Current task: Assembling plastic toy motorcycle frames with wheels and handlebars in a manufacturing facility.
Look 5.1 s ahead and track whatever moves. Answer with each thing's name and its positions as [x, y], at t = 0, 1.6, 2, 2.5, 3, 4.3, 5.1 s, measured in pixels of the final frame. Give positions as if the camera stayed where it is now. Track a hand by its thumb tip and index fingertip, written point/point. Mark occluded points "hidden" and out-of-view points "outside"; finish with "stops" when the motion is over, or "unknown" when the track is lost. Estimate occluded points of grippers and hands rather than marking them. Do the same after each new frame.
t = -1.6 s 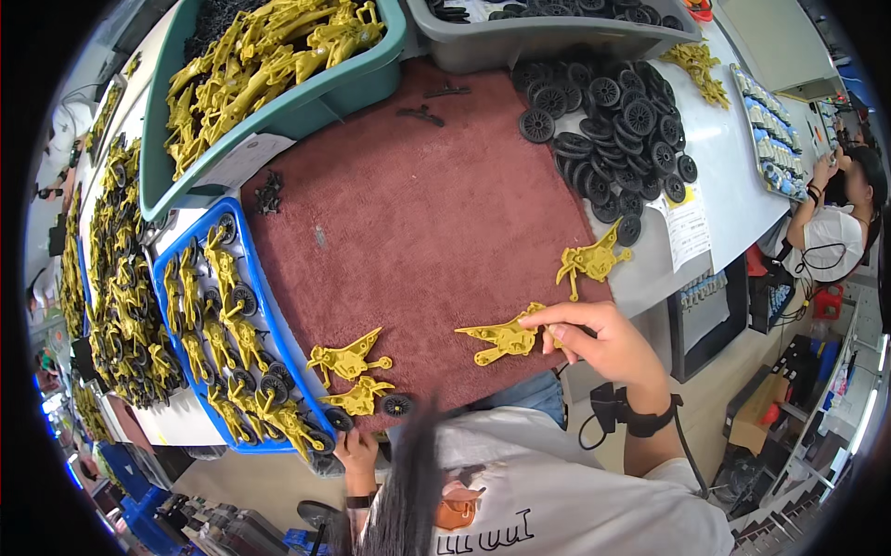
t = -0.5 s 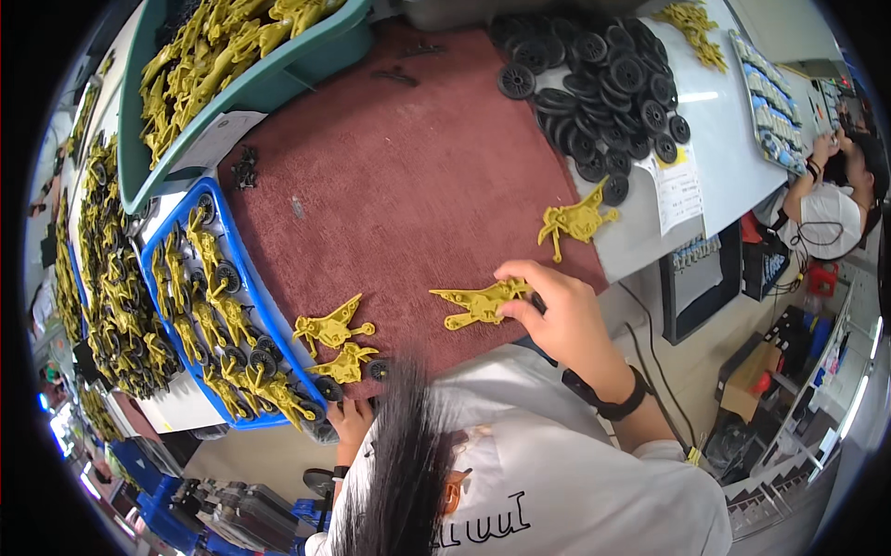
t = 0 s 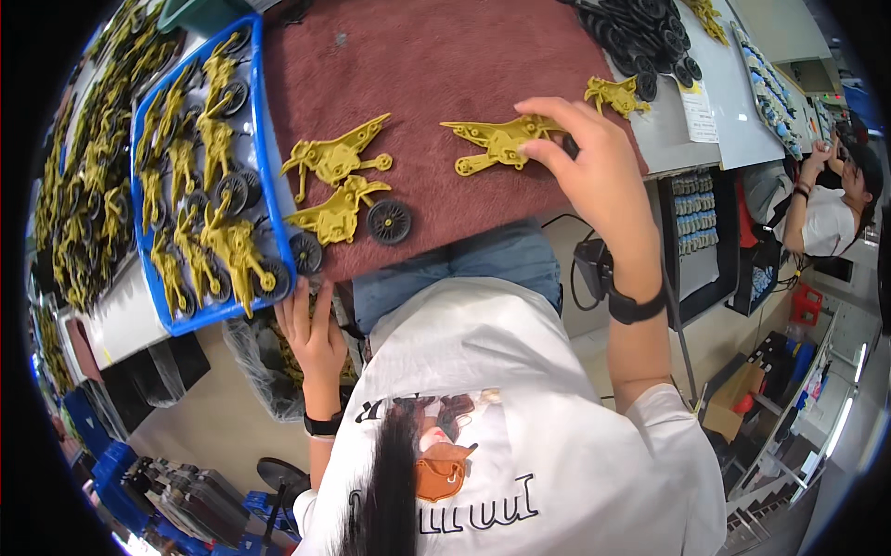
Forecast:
yellow motorcycle frame half: [501, 142] [471, 166] stops
black spoked toy wheel: hidden [543, 107] [437, 187] [454, 194] [440, 190] [427, 197] [427, 197]
black spoked toy wheel: [571, 145] [620, 159] [627, 158] [566, 170] [535, 166] [526, 187] [526, 187]
left hand: [323, 313]/[322, 289] [556, 124]/[561, 75] [458, 204]/[457, 151] [462, 208]/[456, 163] [458, 204]/[446, 156] [526, 21]/outside [301, 19]/[279, 19]
right hand: [533, 146]/[533, 110] [602, 165]/[620, 126] [615, 173]/[617, 141] [561, 196]/[566, 146] [528, 195]/[535, 154] [625, 98]/[622, 59] [597, 119]/[597, 96]

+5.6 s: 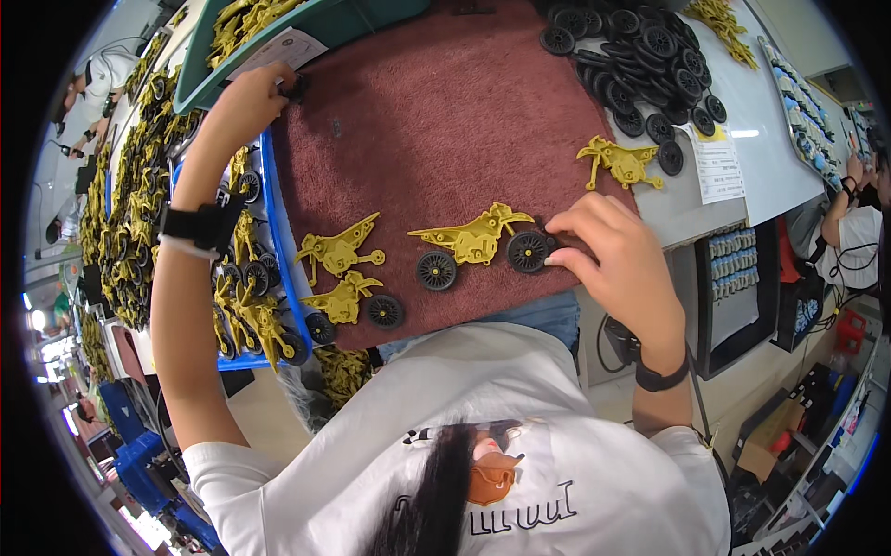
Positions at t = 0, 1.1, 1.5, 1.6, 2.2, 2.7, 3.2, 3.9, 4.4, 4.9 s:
yellow motorcycle frame half: [622, 164] [622, 164] [622, 164] [622, 164] [622, 164] [622, 164] hidden hidden [620, 167] [520, 263]
black toy handlebar: [548, 231] [527, 250] [597, 227] [596, 228] [591, 236] [590, 223] [465, 207] [461, 220] [470, 217] [470, 217]
left hand: [285, 97]/[284, 84] [444, 334]/[433, 332] [468, 299]/[448, 310] [468, 296]/[445, 315] [465, 293]/[449, 312] [465, 302]/[462, 316] [479, 292]/[468, 304] [479, 293]/[468, 307] [465, 320]/[443, 318] [456, 353]/[426, 261]
right hand: [558, 254]/[563, 230] [538, 255]/[535, 239] [590, 232]/[582, 211] [587, 230]/[580, 210] [582, 243]/[585, 222] [588, 227]/[588, 219] [467, 210]/[461, 197] [474, 201]/[477, 202] [617, 203]/[608, 148] [531, 285]/[536, 211]

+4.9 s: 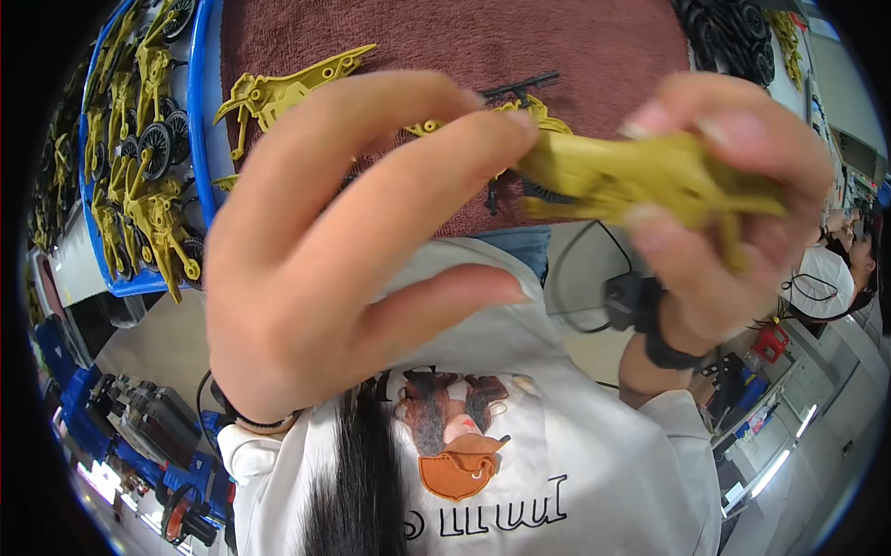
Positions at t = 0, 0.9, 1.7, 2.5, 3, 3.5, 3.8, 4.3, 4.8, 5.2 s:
yellow motorcycle frame half: [529, 114] hidden [498, 164] [510, 214] [581, 172] [575, 209] [561, 216] [553, 278] [547, 250] [275, 163]
yellow motorcycle frame half: [647, 178] [487, 147] [491, 161] [505, 197] [585, 146] [577, 192] [568, 203] [558, 261] [555, 235] [280, 149]
black spoked toy wheel: hidden hidden hidden hidden [459, 125] [577, 244] [589, 251] [613, 351] [620, 289] [227, 278]
black spoked toy wheel: [546, 188] [546, 188] [571, 179] hidden hidden hidden hidden hidden hidden [203, 144]
black toy handlebar: [518, 86] [518, 86] [526, 99] [673, 216] [713, 153] hidden hidden hidden hidden [196, 292]
small black kickstand: [493, 196] [493, 196] hidden hidden [475, 195] [439, 223] [438, 214] [436, 283] [436, 258] hidden
left hand: [489, 300]/[480, 127] [442, 193]/[456, 115] [444, 204]/[447, 125] [488, 269]/[436, 158] [539, 335]/[458, 63] [505, 275]/[480, 165] [504, 261]/[478, 170] [455, 251]/[473, 222] [440, 242]/[454, 209] [275, 234]/[273, 119]
right hand: [640, 215]/[743, 121] [536, 152]/[548, 115] [518, 179]/[602, 118] [540, 272]/[580, 174] [570, 209]/[599, 100] [528, 253]/[539, 152] [502, 237]/[517, 162] [476, 280]/[500, 189] [481, 254]/[504, 192] [493, 391]/[576, 63]

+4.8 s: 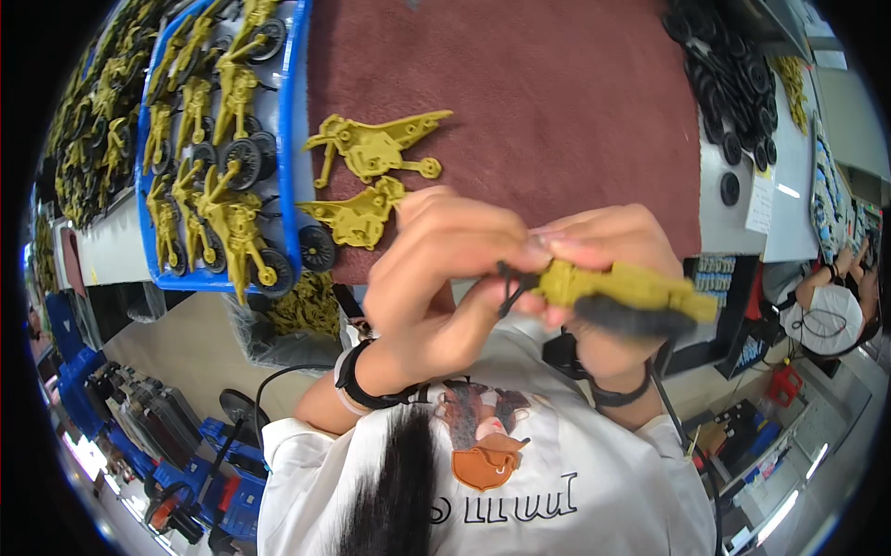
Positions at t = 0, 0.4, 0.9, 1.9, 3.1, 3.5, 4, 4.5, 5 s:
yellow motorcycle frame half: [585, 289] [445, 199] [162, 203] [179, 229] stops
yellow motorcycle frame half: [590, 279] [441, 191] [159, 199] [176, 225] stops
black spoked toy wheel: [633, 318] [341, 287] [173, 257] [206, 267] stops
black spoked toy wheel: hidden [358, 168] [198, 180] [185, 175] stops
black toy handlebar: hidden hidden hidden hidden hidden hidden hidden [602, 164] [440, 171]
small black kickstand: hidden hidden hidden hidden hidden outside [368, 115] [377, 303] [402, 286]
left hand: [506, 279]/[528, 256] [424, 257]/[403, 171] [138, 232]/[134, 232] [139, 220]/[131, 222] outside outside [289, 248]/[277, 235] [376, 310]/[376, 311] [401, 293]/[393, 285]
right hand: [539, 289]/[560, 247] [539, 390]/[615, 160] [558, 247]/[576, 182] [575, 240]/[575, 206] outside outside [620, 22]/[636, 16] [609, 170]/[605, 150] [441, 192]/[441, 169]

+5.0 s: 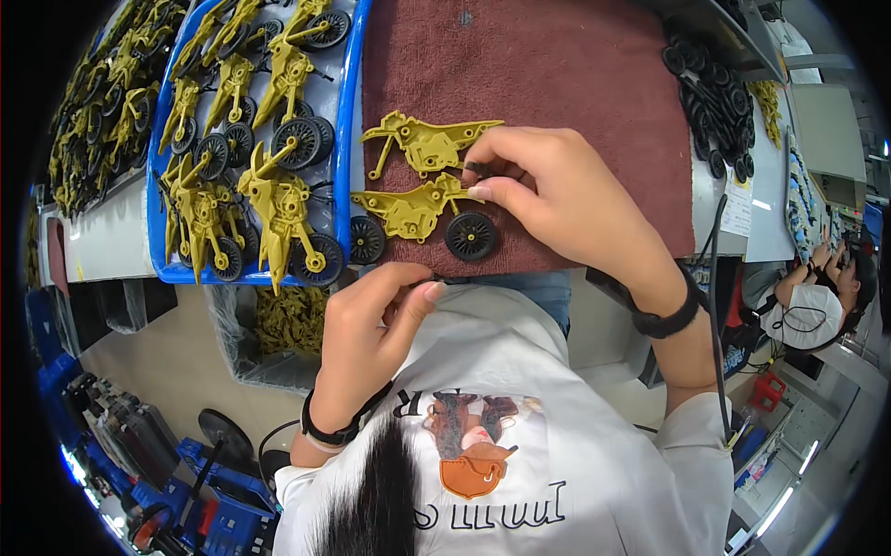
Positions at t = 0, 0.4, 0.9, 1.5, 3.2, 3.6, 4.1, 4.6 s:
yellow motorcycle frame half: [412, 210] [426, 199] [475, 199] stops
black spoked toy wheel: [365, 239] [373, 226] [421, 223] stops
black spoked toy wheel: [471, 236] [481, 229] [526, 234] stops
black toy handlebar: [480, 168] [485, 169] [608, 189] hidden [733, 287] [774, 204] [570, 184] [594, 166]
small black kickstand: [436, 279] [432, 264] [455, 277] [522, 321] [553, 313] [415, 290] [451, 258] hidden
left hand: [436, 286]/[425, 280] [428, 272]/[417, 265] [444, 283]/[431, 273] [497, 323]/[491, 315] [530, 321]/[528, 311] [411, 296]/[391, 308] [451, 264]/[429, 276] [481, 238]/[463, 261]
right hand: [482, 187]/[480, 166] [487, 190]/[495, 169] [602, 210]/[605, 191] [588, 252]/[586, 254] [720, 284]/[729, 285] [767, 199]/[764, 183] [563, 200]/[567, 181] [588, 190]/[586, 155]

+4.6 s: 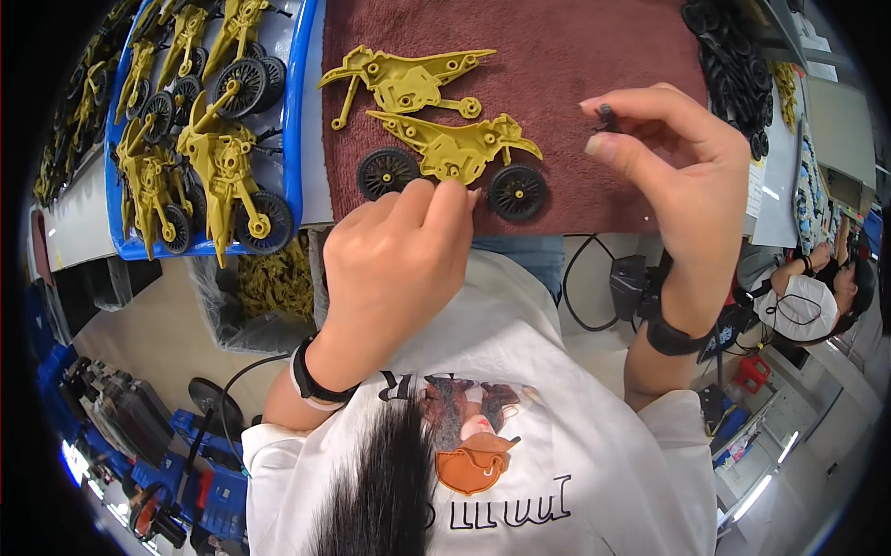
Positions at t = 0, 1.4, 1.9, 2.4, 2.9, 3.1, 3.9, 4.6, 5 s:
yellow motorcycle frame half: [455, 149] [455, 149] [455, 149] [455, 149] hidden hidden hidden [499, 211] [522, 248]
yellow motorcycle frame half: [405, 82] [405, 82] [405, 82] [525, 65] [506, 157] [492, 155] [466, 155] [495, 196] [512, 233]
black toy handlebar: [607, 118] [473, 104] [477, 107] [477, 107] [477, 107] [477, 107] [477, 107] [600, 194] [633, 245]
left hand: [463, 198]/[440, 224] [469, 206]/[452, 225] [484, 201]/[455, 220] [467, 237]/[431, 241] [444, 208]/[460, 124] [433, 198]/[454, 129] [407, 188]/[438, 121] [476, 238]/[445, 152] [507, 289]/[468, 197]
right hand: [596, 147]/[597, 105] [496, 90]/[496, 82] [413, 65]/[441, 9] [503, 38]/[487, 24] [612, 261]/[555, 127] [517, 191]/[508, 128] [499, 174]/[514, 138] [550, 258]/[564, 153] [557, 308]/[591, 208]

